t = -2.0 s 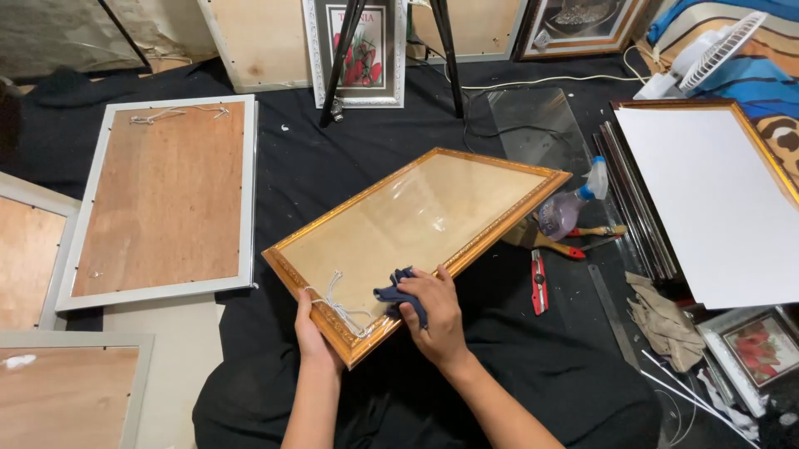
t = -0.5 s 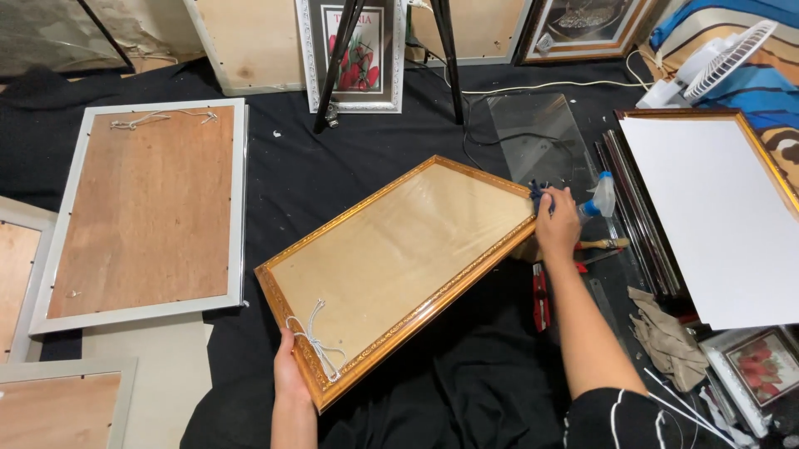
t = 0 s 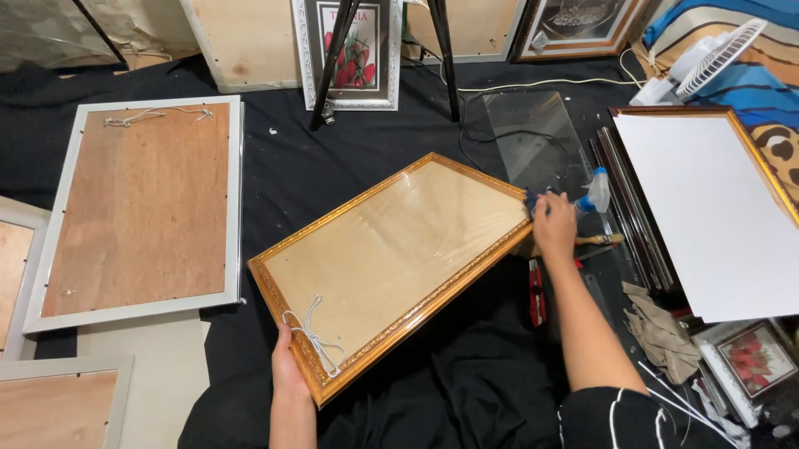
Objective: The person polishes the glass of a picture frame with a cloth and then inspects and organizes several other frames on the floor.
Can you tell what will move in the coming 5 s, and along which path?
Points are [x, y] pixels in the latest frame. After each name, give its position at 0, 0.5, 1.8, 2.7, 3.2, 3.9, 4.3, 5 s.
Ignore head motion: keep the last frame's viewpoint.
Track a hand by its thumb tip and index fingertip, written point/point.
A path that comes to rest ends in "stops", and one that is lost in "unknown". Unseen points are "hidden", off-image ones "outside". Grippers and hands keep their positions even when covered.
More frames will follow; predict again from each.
ornate gold picture frame: [393, 249] [399, 252] [393, 262] [429, 232] [434, 248] [412, 242] [405, 243] [401, 237]
dark blue cloth: [534, 202] [321, 366] [554, 270] [532, 339] [518, 379] [448, 391] [497, 344] [480, 280]
left hand: [282, 321]/[308, 317] [287, 327]/[316, 324] [259, 301]/[293, 293] [395, 288]/[390, 272] [402, 291]/[368, 276] [365, 279]/[380, 275] [346, 290]/[372, 277] [369, 299]/[367, 299]
right hand: [542, 200]/[539, 195] [321, 398]/[315, 376] [553, 235]/[546, 235] [546, 310]/[543, 304] [513, 351]/[534, 324] [443, 362]/[447, 344] [495, 341]/[492, 343] [485, 299]/[474, 285]

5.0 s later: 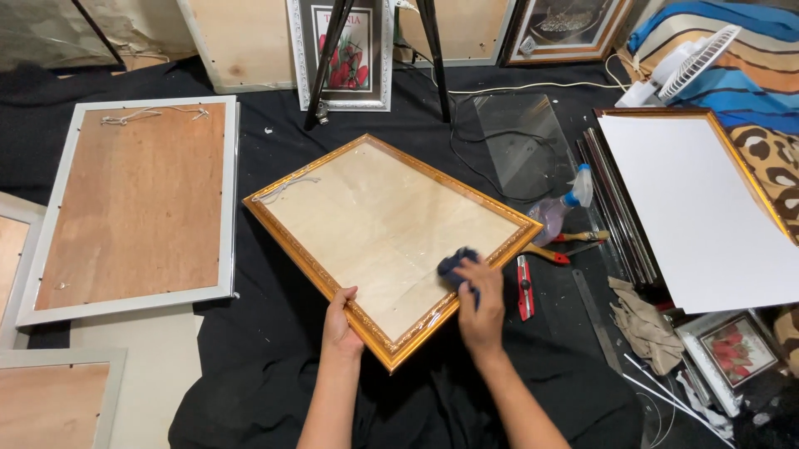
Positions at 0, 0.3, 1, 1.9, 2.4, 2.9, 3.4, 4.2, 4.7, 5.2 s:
ornate gold picture frame: [387, 232] [382, 234] [384, 236] [383, 238] [382, 266] [410, 276] [417, 241] [402, 228] [395, 230] [391, 227]
dark blue cloth: [458, 269] [434, 283] [430, 282] [437, 281] [493, 216] [520, 271] [496, 287] [494, 247] [351, 292] [369, 256]
left hand: [356, 292]/[354, 293] [347, 292]/[343, 294] [345, 296]/[344, 296] [345, 300]/[344, 301] [322, 333]/[328, 329] [318, 307]/[334, 309] [304, 307]/[354, 295] [351, 303]/[357, 300] [316, 296]/[340, 289] [307, 295]/[331, 288]
right hand: [462, 287]/[452, 274] [444, 309]/[431, 291] [438, 317]/[426, 297] [441, 308]/[430, 294] [498, 234]/[487, 228] [502, 266]/[492, 272] [492, 265]/[489, 267] [496, 249]/[507, 238] [371, 330]/[352, 306] [378, 313]/[364, 295]

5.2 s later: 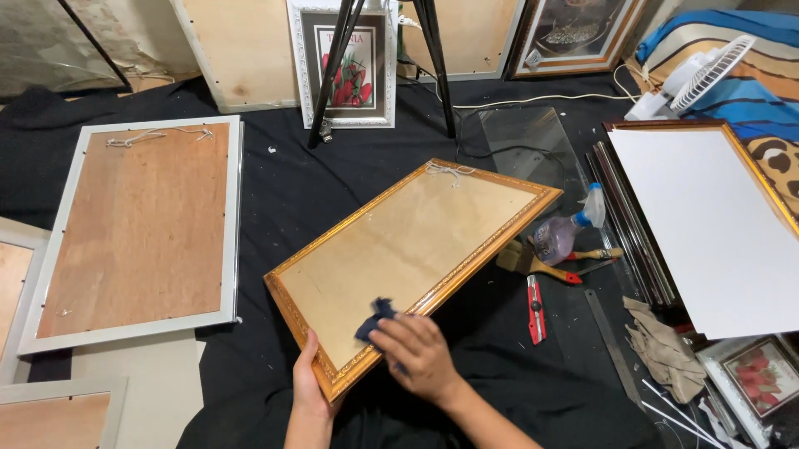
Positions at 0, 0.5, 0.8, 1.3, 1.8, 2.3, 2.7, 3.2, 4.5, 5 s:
ornate gold picture frame: [399, 256] [389, 253] [390, 251] [390, 255] [388, 258] [389, 288] [389, 274] [388, 274] [379, 278] [382, 280]
dark blue cloth: [378, 323] [531, 185] [415, 240] [503, 203] [388, 291] [325, 395] [325, 395] [377, 336] [554, 297] [342, 358]
left hand: [313, 331]/[338, 320] [305, 323]/[331, 319] [303, 319]/[327, 311] [298, 324]/[321, 316] [302, 325]/[325, 319] [299, 368]/[312, 357] [257, 315]/[289, 314] [410, 336]/[394, 312] [543, 312]/[555, 295] [291, 372]/[315, 347]
right hand: [387, 353]/[372, 334] [539, 198]/[535, 186] [423, 293]/[421, 267] [518, 222]/[510, 211] [402, 311]/[394, 294] [528, 283]/[534, 288] [494, 271]/[481, 277] [497, 275]/[478, 274] [566, 283]/[520, 278] [565, 291]/[515, 281]

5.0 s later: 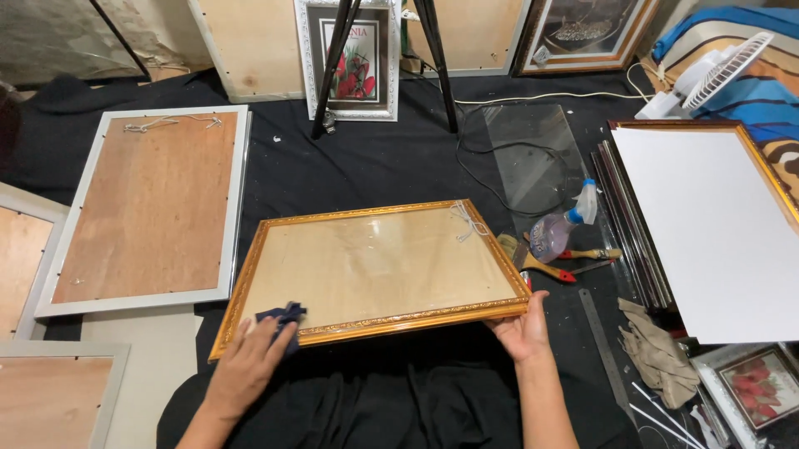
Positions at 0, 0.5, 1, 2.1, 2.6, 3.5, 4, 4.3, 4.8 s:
ornate gold picture frame: [368, 268] [364, 267] [371, 268] [361, 234] [369, 237] [382, 240] [389, 239] stops
dark blue cloth: [282, 322] [490, 291] [266, 326] [248, 332] [321, 350] [334, 360] [344, 349] [308, 320] [222, 271]
left hand: [268, 347]/[292, 325] [510, 314]/[523, 297] [302, 348]/[318, 324] [302, 319]/[294, 309] [368, 326]/[355, 309] [390, 377]/[412, 359] [423, 397]/[427, 351] [373, 354]/[379, 330] [318, 290]/[314, 270]
right hand: [548, 287]/[500, 275] [546, 285]/[506, 286] [546, 288]/[504, 281] [500, 227]/[486, 226] [450, 289]/[427, 285] [462, 288]/[443, 288] [468, 285]/[446, 287] [473, 288]/[449, 291] [476, 286]/[451, 288]

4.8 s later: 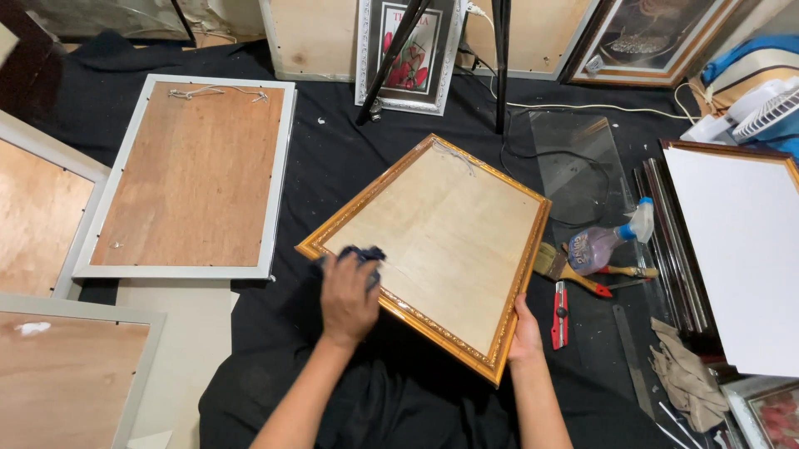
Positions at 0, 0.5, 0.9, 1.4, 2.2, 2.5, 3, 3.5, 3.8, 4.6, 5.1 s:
ornate gold picture frame: [439, 238] [438, 240] [450, 243] [460, 249] [421, 235] [424, 233] [421, 227] [430, 229] [426, 231] [430, 236] [434, 235]
dark blue cloth: [357, 262] [404, 306] [323, 237] [356, 232] [420, 332] [430, 328] [506, 329] [416, 273] [475, 313] [333, 228] [374, 255]
left hand: [380, 282]/[376, 261] [425, 340]/[435, 315] [333, 206]/[339, 222] [379, 241]/[384, 235] [432, 304]/[405, 283] [442, 306]/[430, 292] [549, 374]/[536, 344] [448, 301]/[441, 279] [496, 346]/[497, 327] [352, 247]/[343, 230] [394, 271]/[390, 258]
right hand: [520, 292]/[493, 291] [517, 295]/[490, 294] [536, 298]/[509, 296] [560, 297]/[526, 289] [525, 296]/[490, 285] [530, 297]/[502, 292] [535, 293]/[505, 295] [541, 290]/[510, 289] stops

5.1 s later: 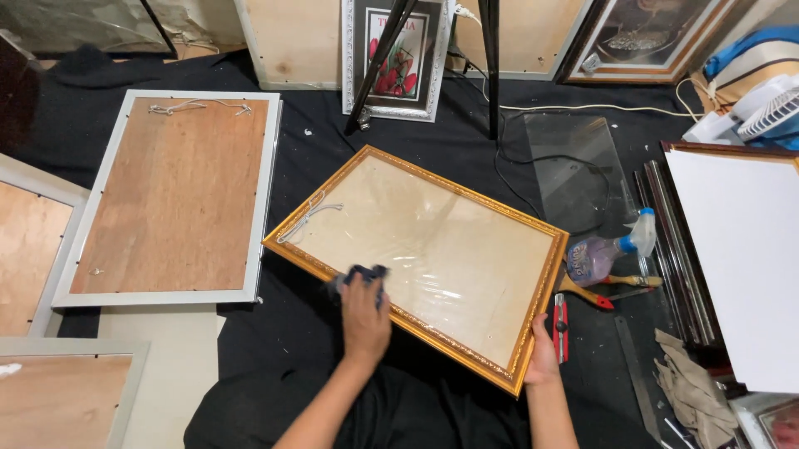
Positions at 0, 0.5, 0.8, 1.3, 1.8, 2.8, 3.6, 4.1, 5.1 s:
dark blue cloth: [362, 279] [441, 329] [324, 245] [273, 247] [254, 313] [357, 376] [310, 243] [292, 231] [315, 229]
left hand: [384, 296]/[379, 281] [461, 366]/[467, 349] [342, 266]/[342, 245] [298, 237]/[296, 238] [273, 297]/[273, 289] [374, 356]/[363, 358] [329, 253]/[305, 239] [311, 238]/[289, 227] [323, 239]/[316, 225]
right hand: [541, 311]/[506, 307] [534, 321]/[499, 317] [538, 319]/[509, 318] [557, 319]/[522, 314] [561, 279]/[529, 272] [469, 308]/[441, 299] [477, 313]/[452, 307] [483, 320]/[461, 316] [488, 319]/[464, 316]

